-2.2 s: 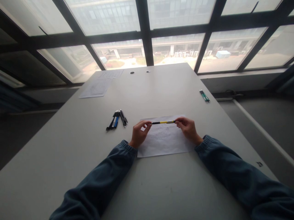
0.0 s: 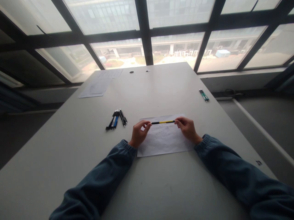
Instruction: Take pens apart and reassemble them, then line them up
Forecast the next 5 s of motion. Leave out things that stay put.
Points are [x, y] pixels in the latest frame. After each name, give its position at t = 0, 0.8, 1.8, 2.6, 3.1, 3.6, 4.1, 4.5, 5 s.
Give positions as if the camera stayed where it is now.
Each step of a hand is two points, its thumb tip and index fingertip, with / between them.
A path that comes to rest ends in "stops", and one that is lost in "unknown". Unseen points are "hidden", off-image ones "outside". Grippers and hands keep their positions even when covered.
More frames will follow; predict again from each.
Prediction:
left hand: [151, 125]/[151, 124] [151, 125]/[151, 125] [151, 125]/[151, 127] [151, 125]/[151, 128] [151, 125]/[151, 129] [151, 124]/[150, 130] stops

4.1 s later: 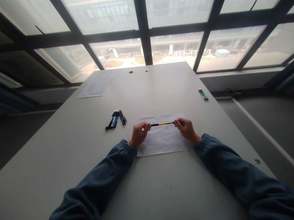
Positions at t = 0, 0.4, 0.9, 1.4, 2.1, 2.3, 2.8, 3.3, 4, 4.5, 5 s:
left hand: [150, 124]/[150, 130] [150, 124]/[149, 131] [149, 124]/[149, 132] [150, 125]/[150, 130] [154, 128]/[154, 125] [154, 128]/[154, 128] [154, 129]/[151, 132] [152, 127]/[153, 122] [153, 127]/[152, 127] [154, 128]/[153, 123] [154, 127]/[153, 126]

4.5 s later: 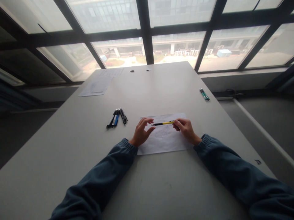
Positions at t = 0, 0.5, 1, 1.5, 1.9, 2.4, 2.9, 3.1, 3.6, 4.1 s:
yellow pen barrel with black grip: [165, 123] [165, 123] [163, 125] [164, 125] [165, 123] [164, 124] [165, 123] [165, 123] [173, 120] [179, 114]
left hand: [155, 127]/[154, 122] [154, 126]/[154, 125] [151, 125]/[150, 131] [149, 125]/[152, 130] [154, 125]/[153, 123] [152, 125]/[153, 128] [154, 126]/[156, 123] [154, 125]/[156, 123] [152, 124]/[153, 123] [151, 123]/[152, 123]
right hand: [175, 121]/[174, 126] [175, 121]/[174, 126] [173, 124]/[170, 123] [172, 123]/[170, 123] [174, 121]/[171, 122] [173, 122]/[171, 122] [174, 122]/[171, 122] [174, 122]/[172, 122] [181, 117]/[179, 117] [187, 113]/[184, 112]

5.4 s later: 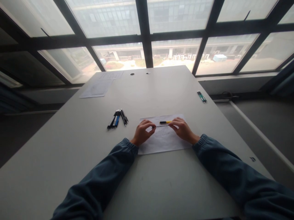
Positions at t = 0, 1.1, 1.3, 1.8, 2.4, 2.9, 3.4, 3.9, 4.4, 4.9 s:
left hand: [155, 127]/[156, 128] [152, 125]/[155, 124] [151, 126]/[154, 124] [151, 124]/[154, 120] [152, 124]/[153, 123] [156, 128]/[155, 128] [155, 129]/[155, 129] [154, 126]/[154, 126] stops
right hand: [170, 125]/[168, 127] [172, 126]/[171, 127] [172, 125]/[172, 127] [174, 123]/[173, 125] [177, 120]/[174, 119] [171, 126]/[171, 128] [172, 127]/[172, 130] [172, 124]/[172, 126] [172, 125]/[172, 127] [170, 126]/[171, 128]

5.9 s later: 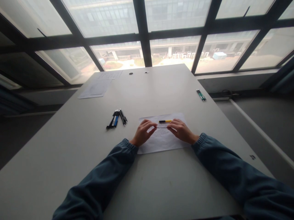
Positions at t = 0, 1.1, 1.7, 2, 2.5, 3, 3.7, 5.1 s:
thin pen ink refill: [162, 128] [162, 122] [162, 125] [162, 125] [163, 127] [162, 126] [158, 120] [157, 123]
left hand: [157, 129]/[157, 126] [152, 124]/[152, 123] [155, 126]/[155, 125] [156, 127]/[157, 126] [157, 129]/[159, 126] [156, 128]/[156, 127] [152, 123]/[152, 124] [152, 124]/[153, 124]
right hand: [168, 128]/[167, 130] [171, 124]/[170, 126] [169, 126]/[169, 128] [169, 126]/[168, 128] [169, 127]/[168, 129] [174, 120]/[169, 118] [171, 122]/[171, 123] [173, 121]/[171, 121]

